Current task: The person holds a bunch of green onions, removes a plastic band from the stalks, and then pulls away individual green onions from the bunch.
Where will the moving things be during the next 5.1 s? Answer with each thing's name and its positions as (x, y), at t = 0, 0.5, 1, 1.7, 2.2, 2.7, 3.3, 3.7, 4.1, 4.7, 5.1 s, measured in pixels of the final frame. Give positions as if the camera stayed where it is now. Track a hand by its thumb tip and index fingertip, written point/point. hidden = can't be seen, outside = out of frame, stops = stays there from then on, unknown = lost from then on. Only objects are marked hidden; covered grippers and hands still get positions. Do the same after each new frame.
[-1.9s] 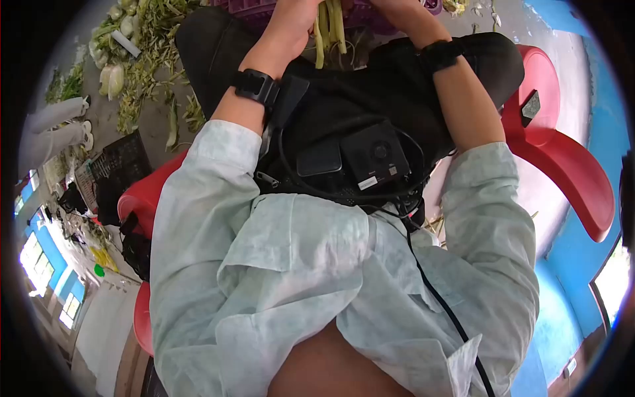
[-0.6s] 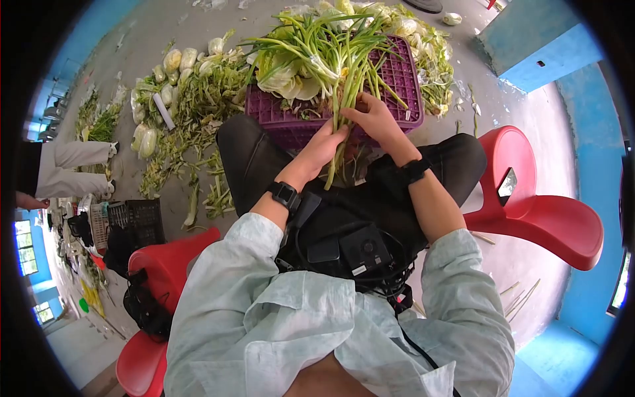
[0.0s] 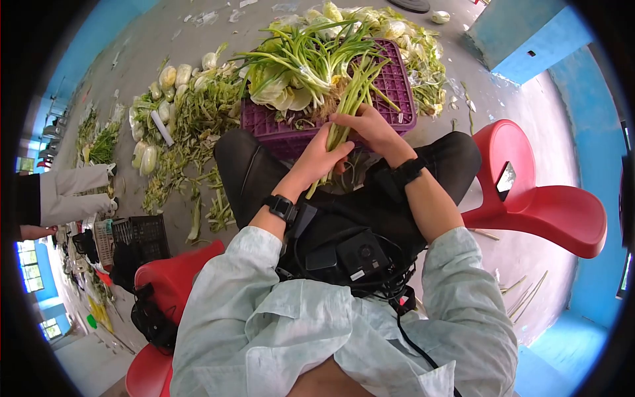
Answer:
bunch of green onion stalks: (343, 117) (312, 122) (308, 119) (309, 118) (292, 119) (297, 117) (298, 118) (299, 118) (299, 117) (294, 119) (303, 118)
left hand: (351, 141)/(348, 133) (328, 125)/(322, 136) (323, 120)/(317, 137) (325, 121)/(322, 135) (301, 115)/(310, 118) (311, 117)/(312, 125) (312, 118)/(314, 127) (313, 119)/(314, 126) (312, 119)/(315, 125) (303, 116)/(310, 117) (316, 121)/(317, 116)
right hand: (335, 118)/(333, 115) (355, 106)/(364, 100) (360, 128)/(364, 129) (368, 92)/(369, 88) (328, 152)/(326, 146) (357, 132)/(367, 128) (357, 126)/(369, 125) (378, 94)/(380, 93) (365, 92)/(366, 84) (327, 158)/(325, 150) (323, 124)/(320, 120)

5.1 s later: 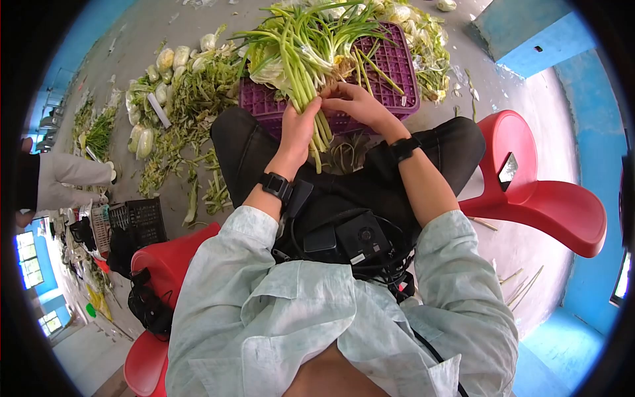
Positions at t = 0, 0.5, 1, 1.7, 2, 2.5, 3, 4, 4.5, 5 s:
bunch of green onion stalks: (304, 95) (325, 98) (338, 100) (316, 100) (315, 99) (310, 99) (298, 95) (319, 99) (329, 103) (336, 112)
thick green stalk: (365, 76) (365, 76) (365, 76) (365, 76) (365, 76) (364, 57) (315, 87) hidden hidden hidden
left hand: (318, 98)/(318, 93) (338, 110)/(343, 110) (351, 125)/(352, 118) (336, 107)/(332, 110) (335, 107)/(330, 112) (331, 105)/(328, 109) (313, 94)/(314, 94) (335, 104)/(339, 104) (345, 122)/(345, 119) (352, 126)/(346, 132)
right hand: (325, 102)/(321, 98) (325, 101)/(325, 102) (323, 112)/(319, 104) (360, 100)/(365, 99) (358, 103)/(363, 102) (378, 72)/(374, 71) (323, 113)/(331, 105) (331, 92)/(327, 94) (323, 102)/(323, 100) (330, 90)/(319, 81)

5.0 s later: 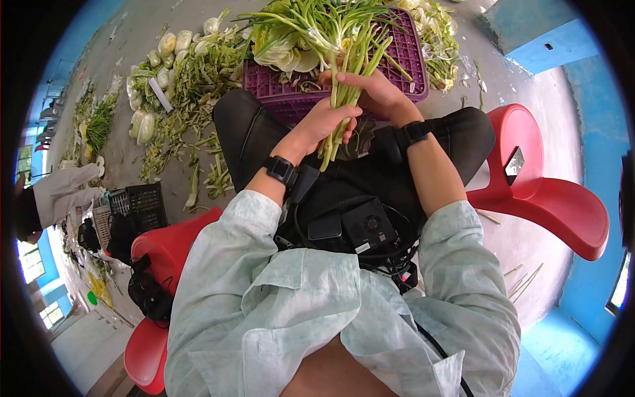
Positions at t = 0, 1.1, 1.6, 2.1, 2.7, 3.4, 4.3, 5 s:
bunch of green onion stalks: (344, 95) (333, 85) (331, 86) (332, 84) (333, 84) (296, 80) (297, 83) (320, 82)
long green stalk: (394, 63) (394, 63) (394, 63) (394, 63) (394, 63) (394, 63) (399, 39) hidden
left hand: (361, 110)/(355, 117) (348, 99)/(346, 94) (345, 100)/(344, 95) (347, 102)/(345, 96) (346, 103)/(344, 98) (321, 80)/(313, 83) (323, 87)/(316, 89) (339, 89)/(336, 83)
right hand: (338, 72)/(327, 63) (368, 69)/(368, 70) (360, 81)/(363, 80) (358, 83)/(361, 78) (369, 71)/(367, 77) (346, 82)/(344, 77) (378, 49)/(386, 51) (341, 108)/(343, 93)

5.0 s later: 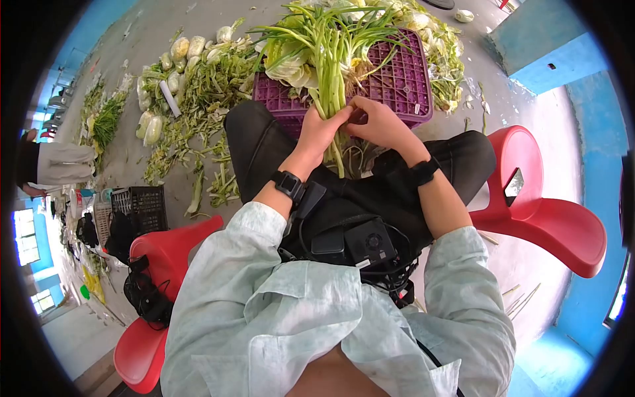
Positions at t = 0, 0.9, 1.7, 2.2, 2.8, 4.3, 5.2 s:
bunch of green onion stalks: (330, 101) (355, 109) (363, 101) (362, 110) (365, 98) (397, 94) (386, 98)
left hand: (348, 109)/(345, 102) (370, 134)/(369, 133) (367, 132)/(368, 121) (372, 140)/(373, 139) (366, 125)/(357, 106) (348, 103)/(370, 119) (347, 108)/(366, 113)
right hand: (349, 128)/(351, 113) (345, 114)/(337, 111) (344, 102)/(350, 93) (350, 100)/(349, 94) (347, 96)/(353, 87) (402, 67)/(406, 67) (385, 74)/(389, 74)

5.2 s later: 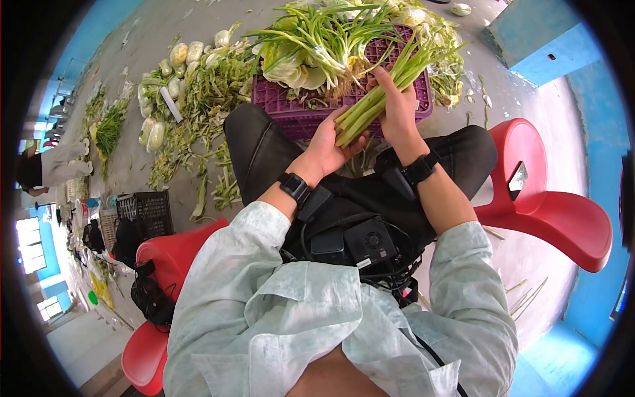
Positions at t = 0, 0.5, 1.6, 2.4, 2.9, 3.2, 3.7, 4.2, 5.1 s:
bunch of green onion stalks: (382, 95) (383, 96) (378, 97) (366, 95) (348, 98) (360, 99) (344, 100) stops
left hand: (343, 108)/(362, 112) (345, 108)/(364, 113) (342, 105)/(365, 108) (344, 109)/(353, 107) (362, 132)/(366, 130) (368, 142)/(373, 137) (360, 122)/(361, 111) (357, 118)/(357, 118) (357, 118)/(359, 111)
right hand: (379, 71)/(383, 70) (385, 69)/(385, 73) (372, 75)/(377, 73) (348, 93)/(352, 89) (333, 107)/(339, 96) (349, 91)/(351, 84) (337, 99)/(342, 88) (368, 74)/(361, 74) (354, 86)/(356, 88)

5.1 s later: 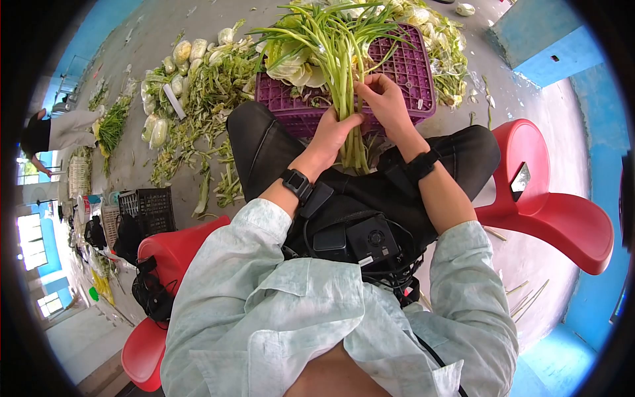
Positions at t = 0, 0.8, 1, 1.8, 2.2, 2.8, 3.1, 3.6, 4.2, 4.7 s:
bunch of green onion stalks: (344, 99) (346, 99) (345, 99) (342, 98) (341, 98) (343, 98) (347, 99) (338, 99) (327, 97) (317, 102)
left hand: (361, 116)/(363, 109) (360, 119)/(359, 114) (362, 119)/(358, 112) (361, 119)/(361, 122) (358, 118)/(359, 122) (361, 121)/(358, 125) (364, 123)/(359, 127) (356, 116)/(354, 119) (346, 105)/(343, 112) (338, 110)/(332, 122)
right hand: (358, 84)/(360, 87) (361, 79)/(356, 77) (357, 82)/(353, 79) (354, 84)/(350, 84) (354, 83)/(350, 84) (356, 82)/(354, 83) (359, 79)/(356, 78) (361, 81)/(359, 81) (351, 92)/(350, 88) (359, 56)/(357, 54)

